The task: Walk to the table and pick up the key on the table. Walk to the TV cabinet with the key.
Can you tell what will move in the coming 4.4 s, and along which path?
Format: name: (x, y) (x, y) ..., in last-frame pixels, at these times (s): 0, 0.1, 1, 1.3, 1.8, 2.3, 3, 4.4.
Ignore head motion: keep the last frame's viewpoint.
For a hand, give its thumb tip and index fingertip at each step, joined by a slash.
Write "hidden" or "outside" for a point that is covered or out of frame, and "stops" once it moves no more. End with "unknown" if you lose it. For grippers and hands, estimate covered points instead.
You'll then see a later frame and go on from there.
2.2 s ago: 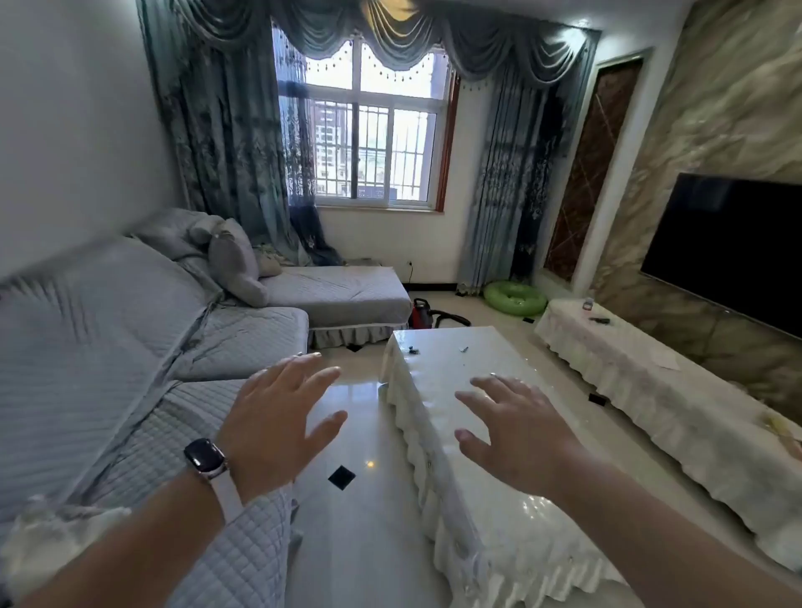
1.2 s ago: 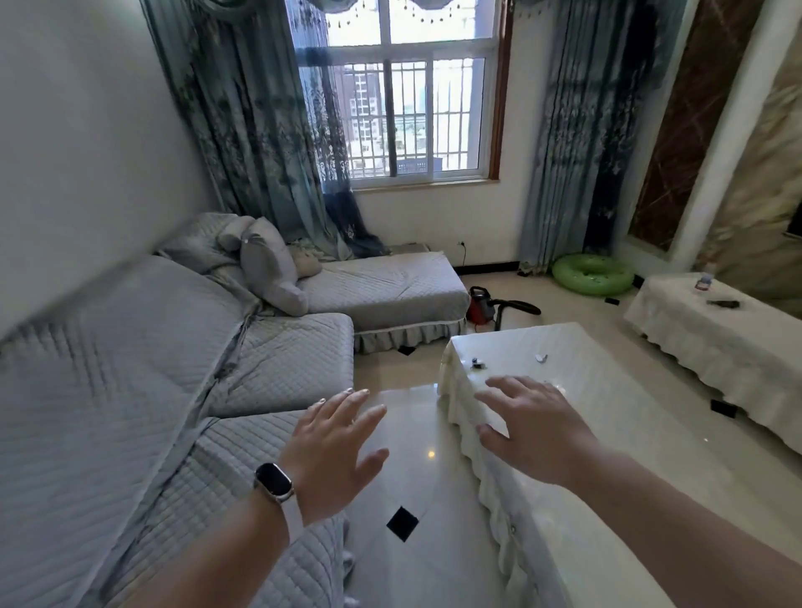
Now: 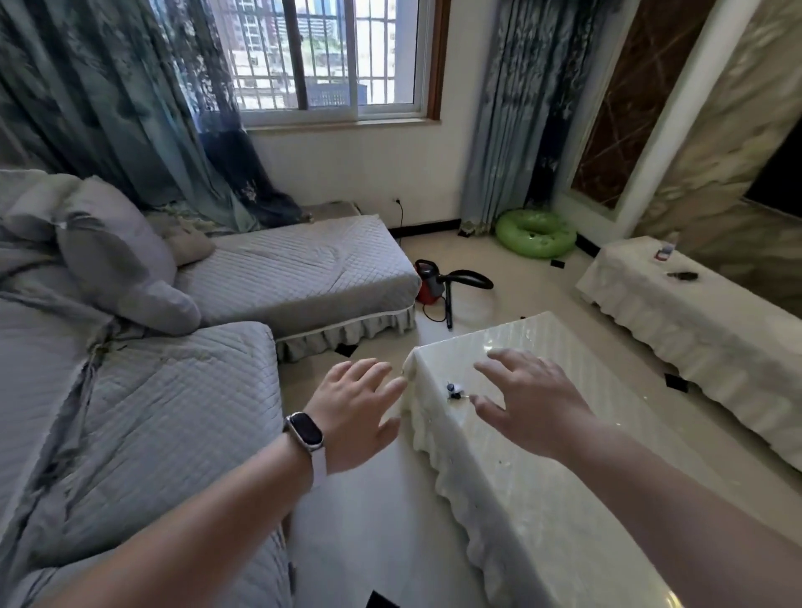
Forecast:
bunch of black-headed keys: (455, 392) (455, 392) (455, 392) (455, 392) (455, 392) (459, 395) (496, 374) (511, 358)
left hand: (399, 422)/(399, 383) (406, 399)/(407, 364) (455, 289)/(459, 280) (452, 305)/(458, 298) (453, 349)/(460, 346) (450, 399)/(462, 394) (500, 375)/(491, 377) (513, 357)/(512, 354)
right hand: (475, 398)/(478, 371) (472, 379)/(476, 352) (492, 298)/(497, 294) (494, 306)/(500, 304) (477, 353)/(484, 354) (476, 395)/(482, 396) (521, 371)/(533, 372) (522, 367)/(525, 370)

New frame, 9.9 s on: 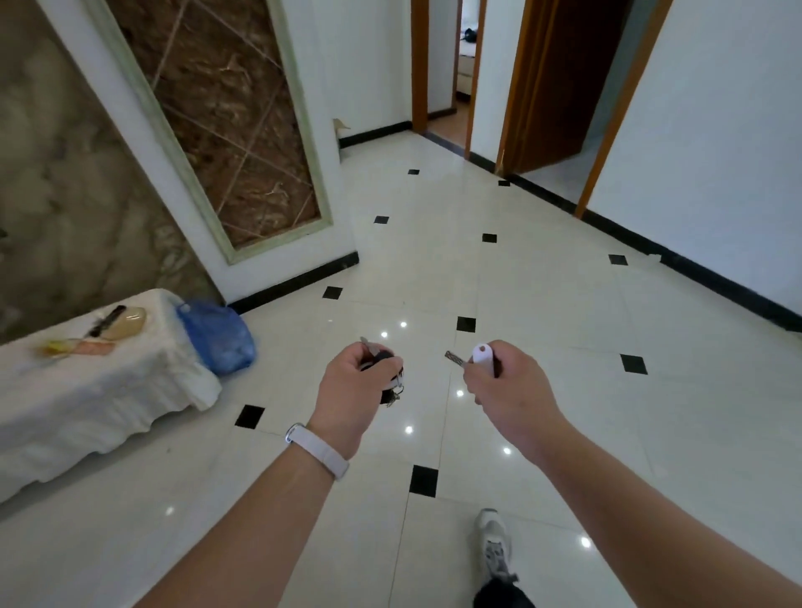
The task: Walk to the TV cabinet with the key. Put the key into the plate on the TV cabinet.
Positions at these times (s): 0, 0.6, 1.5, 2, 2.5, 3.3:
bunch of black-headed keys: (382, 372) (358, 257) (169, 214) (131, 202) (75, 198) (38, 274)
single key with white tag: (475, 359) (421, 233) (224, 182) (177, 176) (113, 172) (77, 245)
left hand: (397, 361)/(397, 359) (366, 245)/(363, 246) (174, 207)/(172, 207) (134, 195)/(132, 197) (77, 190)/(75, 198) (45, 269)/(42, 270)
right hand: (477, 355)/(487, 380) (421, 228)/(424, 249) (223, 183)/(229, 192) (175, 182)/(174, 180) (111, 175)/(115, 177) (74, 247)/(86, 247)

